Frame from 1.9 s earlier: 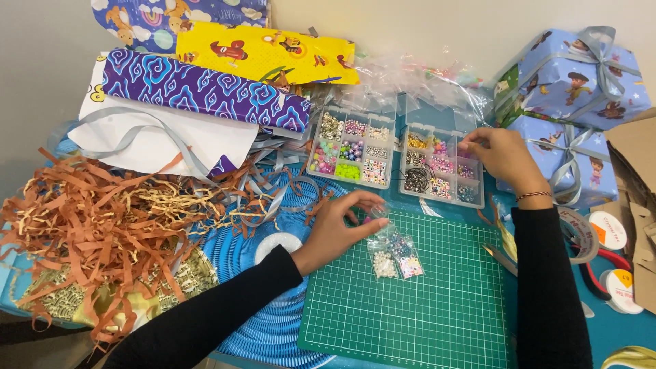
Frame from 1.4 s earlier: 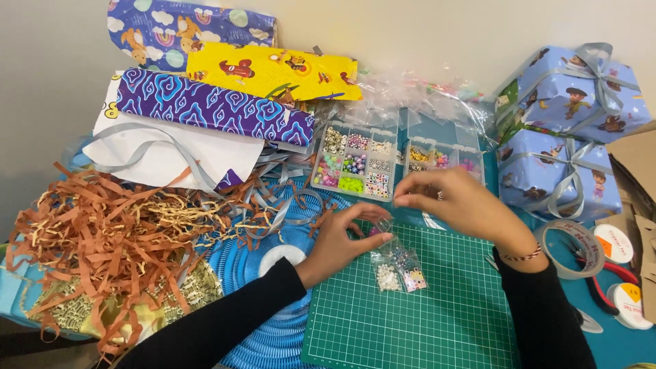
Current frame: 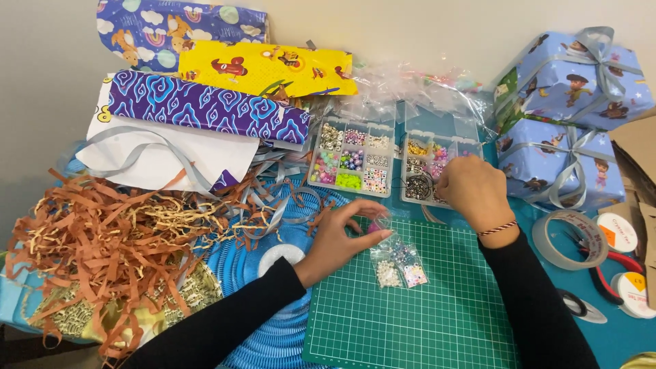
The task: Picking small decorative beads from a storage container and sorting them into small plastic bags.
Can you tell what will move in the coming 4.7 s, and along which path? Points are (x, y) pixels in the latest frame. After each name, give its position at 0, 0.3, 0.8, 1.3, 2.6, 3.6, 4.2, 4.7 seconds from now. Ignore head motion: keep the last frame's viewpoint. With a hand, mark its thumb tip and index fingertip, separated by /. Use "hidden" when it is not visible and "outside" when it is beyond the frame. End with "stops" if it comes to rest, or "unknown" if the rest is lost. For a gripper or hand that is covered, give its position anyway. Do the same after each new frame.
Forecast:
small plastic bag of pink beads: (378, 228) (377, 227) (377, 227) (375, 237) (391, 253) (394, 250) (386, 258) (386, 258)
left hand: (391, 235)/(386, 208) (391, 234)/(386, 207) (391, 235)/(385, 207) (374, 222)/(384, 192) (386, 235)/(390, 245) (389, 245)/(390, 213) (374, 232)/(384, 213) (393, 244)/(379, 194)
right hand: (445, 189)/(444, 190) (445, 189)/(443, 190) (397, 214)/(391, 217) (394, 218)/(407, 241) (391, 233)/(393, 250) (403, 236)/(423, 247) (402, 124)/(411, 118) (418, 205)/(404, 209)

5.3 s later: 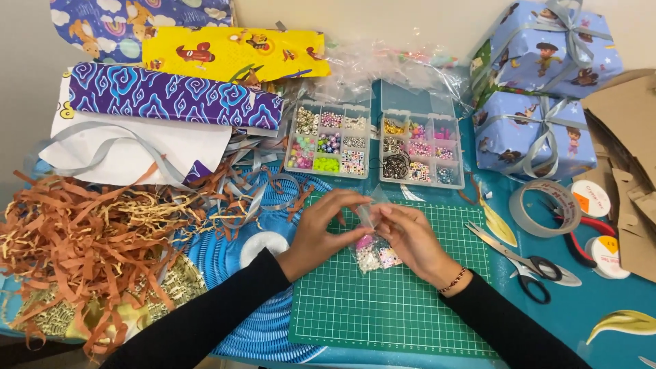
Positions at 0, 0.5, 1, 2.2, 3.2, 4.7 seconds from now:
small clear plastic bag: (371, 210) (370, 220) (362, 233) (359, 240) (359, 237) (367, 217)
left hand: (369, 231)/(369, 198) (369, 236)/(367, 203) (361, 251)/(373, 232) (375, 256)/(380, 235) (373, 243)/(372, 237) (364, 226)/(371, 205)
right hand: (385, 210)/(370, 212) (397, 206)/(370, 221) (399, 250)/(376, 243) (402, 240)/(367, 247) (396, 234)/(360, 237) (453, 148)/(448, 144)

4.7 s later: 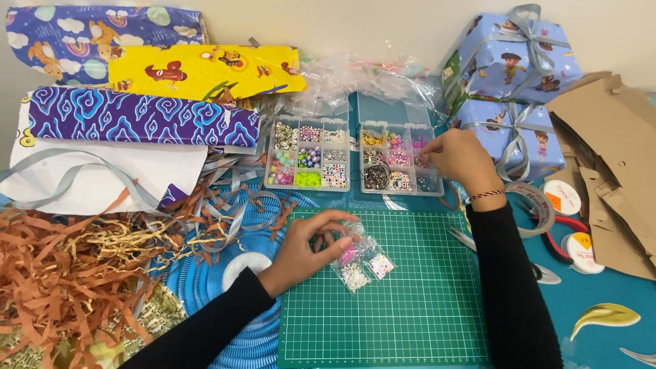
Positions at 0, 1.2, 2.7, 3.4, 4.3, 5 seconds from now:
small clear plastic bag: (351, 232) (353, 234) (344, 220) (347, 221) (307, 208) (268, 194)
left hand: (348, 242)/(354, 219) (351, 243)/(354, 220) (349, 233)/(347, 202) (346, 235)/(342, 206) (309, 208)/(313, 186) (254, 184)/(288, 173)
right hand: (430, 157)/(425, 153) (391, 158)/(395, 153) (377, 176)/(368, 171) (352, 214)/(344, 211) (346, 210)/(339, 204) (307, 211)/(290, 201)

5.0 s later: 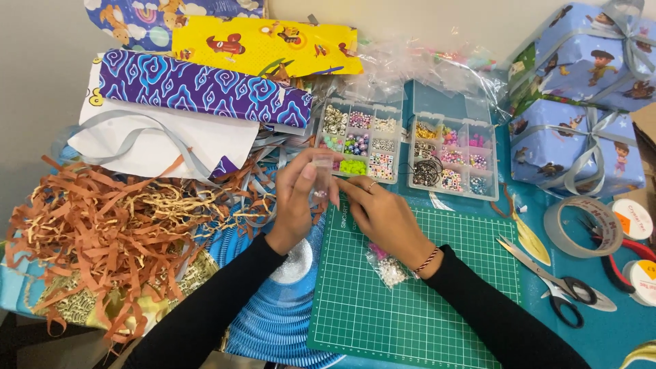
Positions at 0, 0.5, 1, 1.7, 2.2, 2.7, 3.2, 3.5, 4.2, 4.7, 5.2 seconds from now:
small clear plastic bag: (322, 176) (340, 180) (389, 211) (388, 207) (391, 208) (389, 207) (387, 208) (387, 209) (373, 191) (372, 191) (365, 191)
left hand: (311, 164)/(343, 156) (338, 173)/(351, 157) (392, 222)/(394, 194) (391, 220)/(393, 192) (391, 221)/(394, 193) (388, 220)/(391, 193) (390, 222)/(386, 195) (391, 223)/(387, 195) (375, 200)/(376, 177) (374, 199)/(375, 180) (368, 194)/(371, 176)
right hand: (353, 198)/(336, 185) (455, 139)/(440, 132) (465, 159)/(455, 152) (454, 157)/(451, 154) (459, 153)/(457, 148) (417, 183)/(406, 174) (399, 204)/(390, 200) (401, 205)/(388, 200) (406, 191)/(401, 190) (411, 208)/(391, 189) (406, 212)/(380, 191)

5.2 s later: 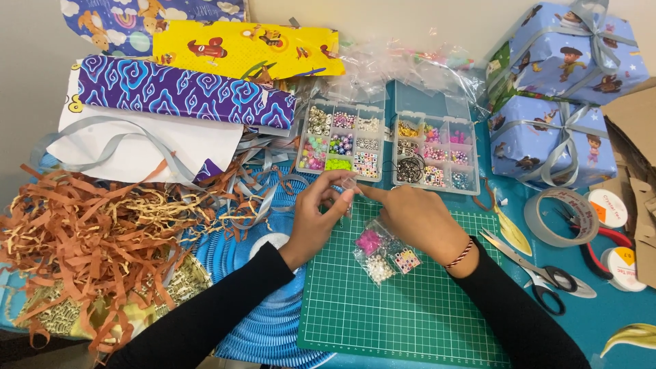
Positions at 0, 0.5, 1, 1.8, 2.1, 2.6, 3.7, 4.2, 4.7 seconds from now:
small clear plastic bag: (348, 190) (347, 190) (348, 190) (361, 191) (349, 183) (347, 184) (350, 184) (351, 184) (366, 197)
left hand: (351, 192)/(354, 175) (349, 191)/(353, 173) (351, 193)/(352, 175) (364, 202)/(359, 178) (352, 187)/(349, 171) (352, 189)/(348, 172) (353, 190)/(349, 174) (355, 191)/(349, 175) (366, 210)/(364, 184)
right hand: (390, 209)/(364, 189) (383, 210)/(360, 197) (366, 193)/(365, 194) (408, 168)/(397, 164) (380, 215)/(390, 220) (402, 209)/(388, 191) (393, 201)/(382, 190) (389, 203)/(390, 197) (381, 196)/(373, 192)

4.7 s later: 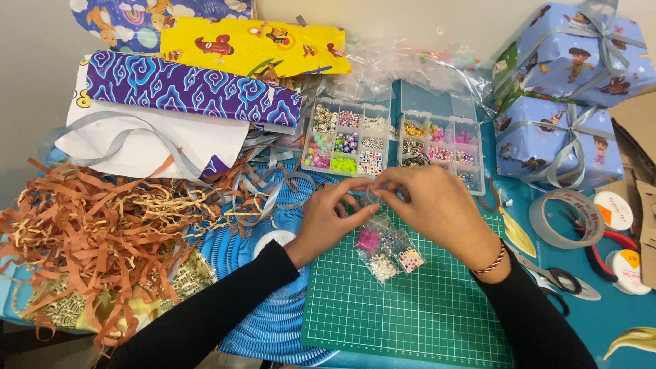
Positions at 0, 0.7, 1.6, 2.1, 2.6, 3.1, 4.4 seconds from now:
right hand: (386, 195)/(379, 190) (444, 148)/(433, 143) (436, 154)/(432, 149) (436, 152)/(435, 145) (419, 154)/(417, 142) (379, 194)/(369, 183) (383, 191)/(370, 184)

